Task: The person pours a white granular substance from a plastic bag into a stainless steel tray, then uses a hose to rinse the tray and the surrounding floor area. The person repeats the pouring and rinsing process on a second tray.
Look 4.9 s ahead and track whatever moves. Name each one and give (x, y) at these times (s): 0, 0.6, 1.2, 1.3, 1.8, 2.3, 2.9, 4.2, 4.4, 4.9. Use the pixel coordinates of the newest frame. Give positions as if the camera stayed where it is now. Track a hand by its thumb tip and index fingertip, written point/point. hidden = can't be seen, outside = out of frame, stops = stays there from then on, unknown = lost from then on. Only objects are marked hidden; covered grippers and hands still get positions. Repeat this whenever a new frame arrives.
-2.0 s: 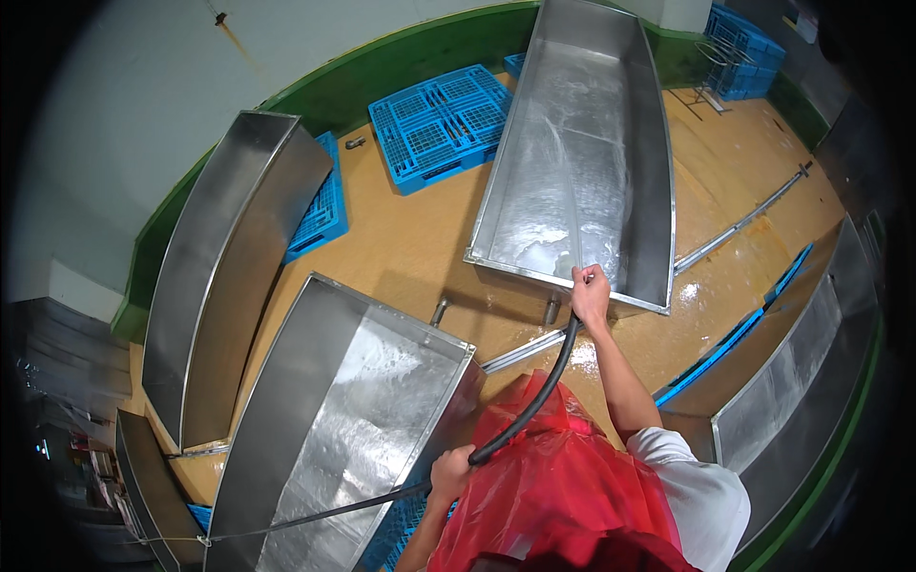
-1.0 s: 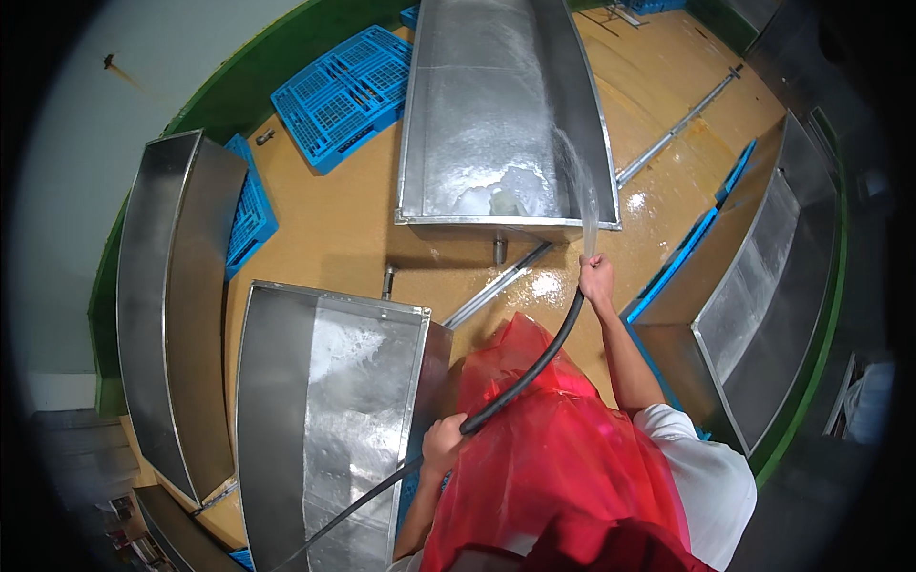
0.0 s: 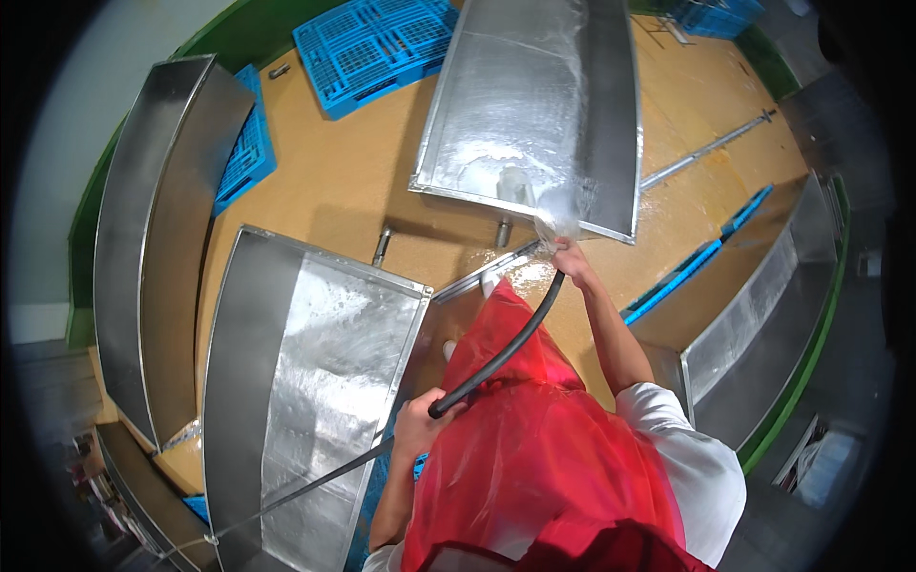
black rubber hose: (510, 350) (430, 245) (426, 222) (434, 225) (473, 229) (488, 240) (501, 237) (477, 234) (473, 232) (448, 221)
left hand: (461, 406)/(448, 404) (397, 274)/(391, 278) (396, 229)/(388, 240) (398, 231)/(389, 241) (420, 230)/(412, 242) (425, 236)/(418, 249) (438, 238)/(430, 254) (421, 240)/(414, 250) (418, 239)/(411, 248) (407, 229)/(399, 241)
right hand: (554, 256)/(556, 240) (448, 180)/(448, 179) (446, 180)/(448, 188) (460, 188)/(462, 196) (519, 205)/(519, 212) (549, 223)/(549, 234) (568, 221)/(575, 230) (530, 222)/(534, 229) (523, 218)/(527, 226) (485, 192)/(489, 204)

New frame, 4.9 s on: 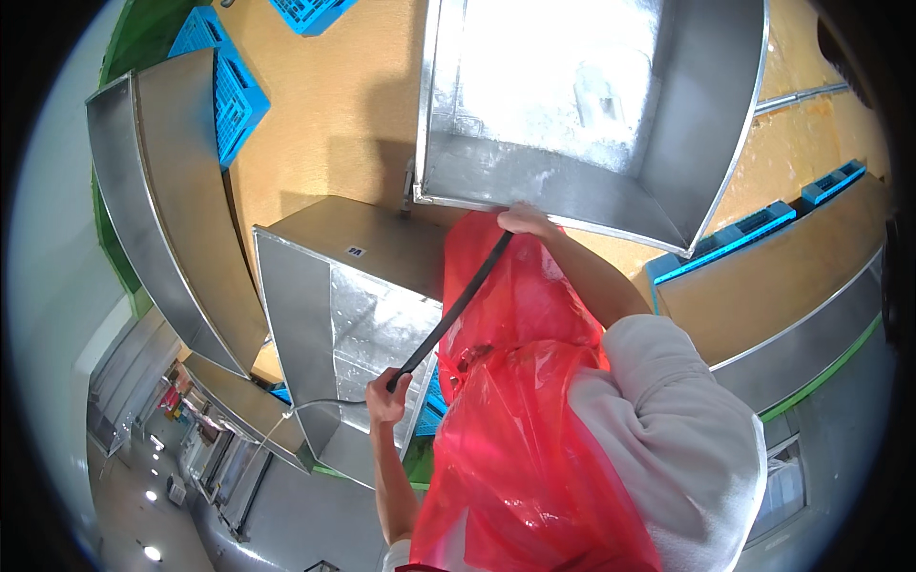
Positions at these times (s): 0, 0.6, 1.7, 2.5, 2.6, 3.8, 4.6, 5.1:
black rubber hose: (454, 312) (475, 305) (532, 293) (494, 299) (481, 298) (448, 322) (427, 316) (422, 318)
left hand: (407, 374)/(403, 376) (414, 356)/(410, 356) (452, 350)/(445, 350) (424, 366)/(415, 364) (415, 368)/(408, 367) (385, 360)/(383, 356) (379, 359)/(375, 360) (374, 363)/(369, 365)
right hand: (507, 220)/(513, 221) (546, 233)/(548, 234) (635, 217)/(665, 179) (576, 192)/(616, 181) (570, 196)/(603, 188) (550, 264)/(585, 267) (501, 245)/(540, 235) (499, 246)/(535, 239)

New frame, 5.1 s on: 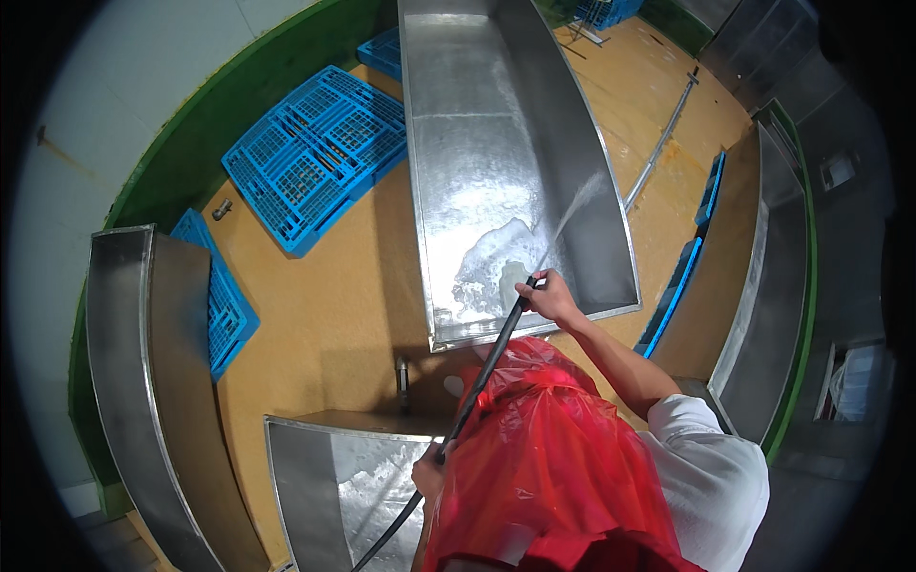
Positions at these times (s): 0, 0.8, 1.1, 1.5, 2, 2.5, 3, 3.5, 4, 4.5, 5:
black rubber hose: (487, 369) (453, 360) (438, 355) (426, 355) (436, 358) (442, 358) (447, 362) (447, 366) (453, 380) (449, 381) (478, 392)
left hand: (453, 442)/(446, 457) (440, 447)/(435, 462) (432, 449)/(429, 459) (427, 450)/(425, 464) (430, 449)/(427, 463) (433, 448)/(429, 460) (435, 447)/(431, 457) (435, 445)/(431, 461) (440, 450)/(435, 465) (440, 452)/(436, 470) (484, 467)/(480, 482)
right hand: (519, 286)/(535, 281) (457, 258)/(477, 241) (431, 256)/(449, 234) (414, 257)/(431, 232) (430, 256)/(447, 232) (441, 257)/(458, 233) (450, 259)/(468, 240) (451, 267)/(468, 253) (462, 294)/(476, 285) (451, 294)/(459, 297) (448, 290)/(461, 284)

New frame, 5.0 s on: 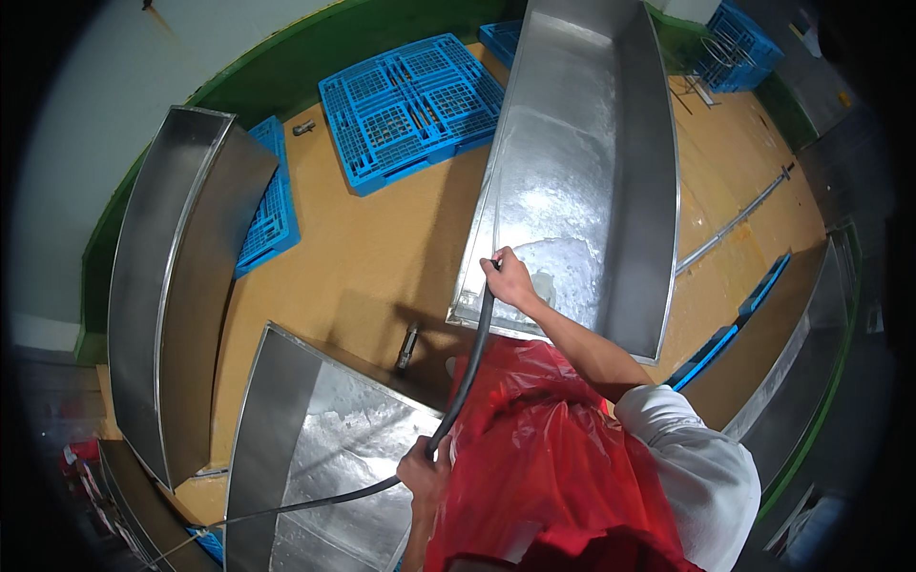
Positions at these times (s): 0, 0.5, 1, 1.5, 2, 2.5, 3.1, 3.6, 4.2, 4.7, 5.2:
black rubber hose: (472, 365) (533, 408) (550, 440) (536, 476) (542, 483) (565, 479) (533, 494) (544, 491) (568, 491) (574, 491) (577, 489)
left hand: (446, 438)/(436, 452) (507, 482)/(494, 489) (528, 502)/(514, 514) (533, 537)/(520, 545) (531, 542)/(520, 549) (536, 535)/(522, 545) (530, 552)/(518, 560) (530, 552)/(518, 562) (533, 547)/(517, 554) (526, 543)/(515, 553) (524, 539)/(514, 548)
right hand: (483, 261)/(497, 262) (540, 311)/(547, 310) (561, 337)/(567, 331) (521, 387)/(530, 383) (538, 391)/(547, 386) (584, 383)/(590, 377) (514, 399)/(522, 397) (539, 391)/(546, 384) (596, 390)/(602, 383) (614, 396)/(620, 389) (625, 396)/(632, 386)

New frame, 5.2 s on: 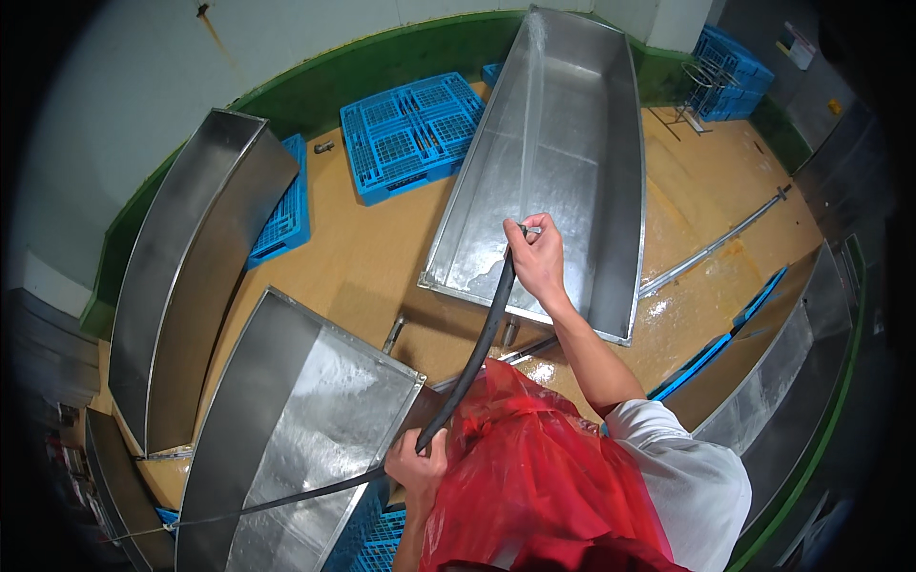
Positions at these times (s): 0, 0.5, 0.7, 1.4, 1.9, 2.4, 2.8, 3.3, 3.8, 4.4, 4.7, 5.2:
black rubber hose: (484, 343) (475, 338) (474, 339) (484, 332) (489, 340) (501, 351) (488, 358) (453, 355) (464, 354) (478, 366) (462, 367) (450, 386)
left hand: (439, 431)/(428, 443) (436, 427)/(424, 438) (434, 429)/(423, 439) (437, 427)/(423, 436) (438, 427)/(423, 437) (439, 428)/(425, 436) (432, 433)/(417, 441) (412, 440)/(401, 449) (416, 435)/(403, 443) (426, 440)/(412, 445) (427, 448)/(411, 456) (421, 460)/(406, 471)
right hand: (508, 223)/(522, 228) (495, 218)/(510, 222) (489, 224)/(504, 229) (509, 218)/(524, 223) (524, 223)/(539, 229) (550, 239)/(565, 246) (535, 242)/(550, 249) (474, 234)/(492, 237) (498, 238)/(514, 243) (521, 252)/(535, 258) (485, 251)/(502, 255) (463, 279)/(478, 281)

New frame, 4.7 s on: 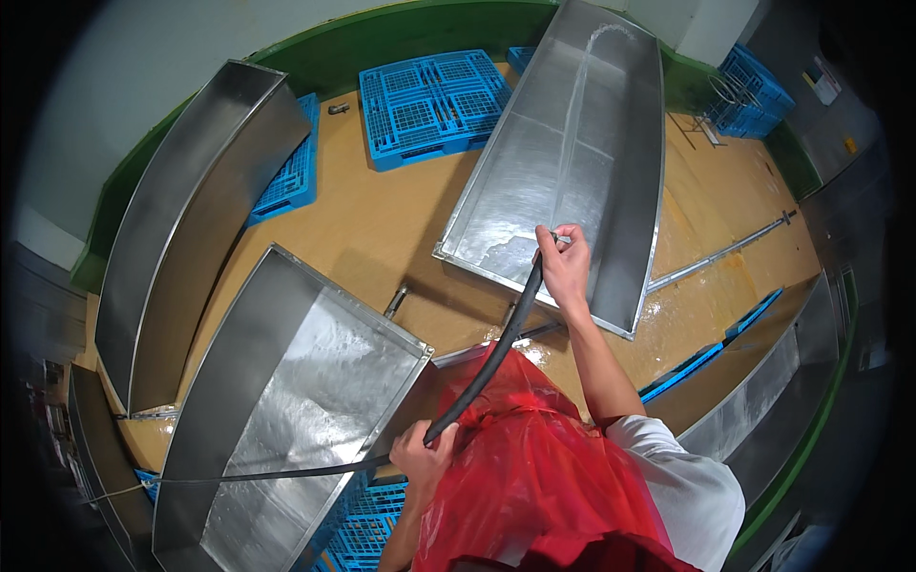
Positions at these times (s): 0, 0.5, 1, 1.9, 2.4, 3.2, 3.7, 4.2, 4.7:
black rubber hose: (504, 343) (483, 362) (462, 389) (470, 372) (481, 359) (509, 400) (521, 376) (493, 343) (468, 315)
white plastic scoop: hidden hidden (533, 267) (533, 267) (533, 267) (533, 267) (533, 267) (533, 259) (508, 243)
left hand: (453, 426)/(436, 433) (446, 438)/(429, 449) (438, 455)/(421, 463) (431, 448)/(416, 459) (432, 437)/(417, 449) (468, 419)/(447, 428) (526, 297)/(518, 304) (543, 264)/(545, 266) (513, 236)/(511, 230)
right hand: (540, 227)/(554, 233) (503, 253)/(516, 257) (470, 295)/(481, 299) (495, 268)/(507, 274) (519, 241)/(532, 247) (580, 358)/(582, 367) (562, 354)/(568, 362) (533, 381)/(533, 383) (531, 368)/(537, 367)

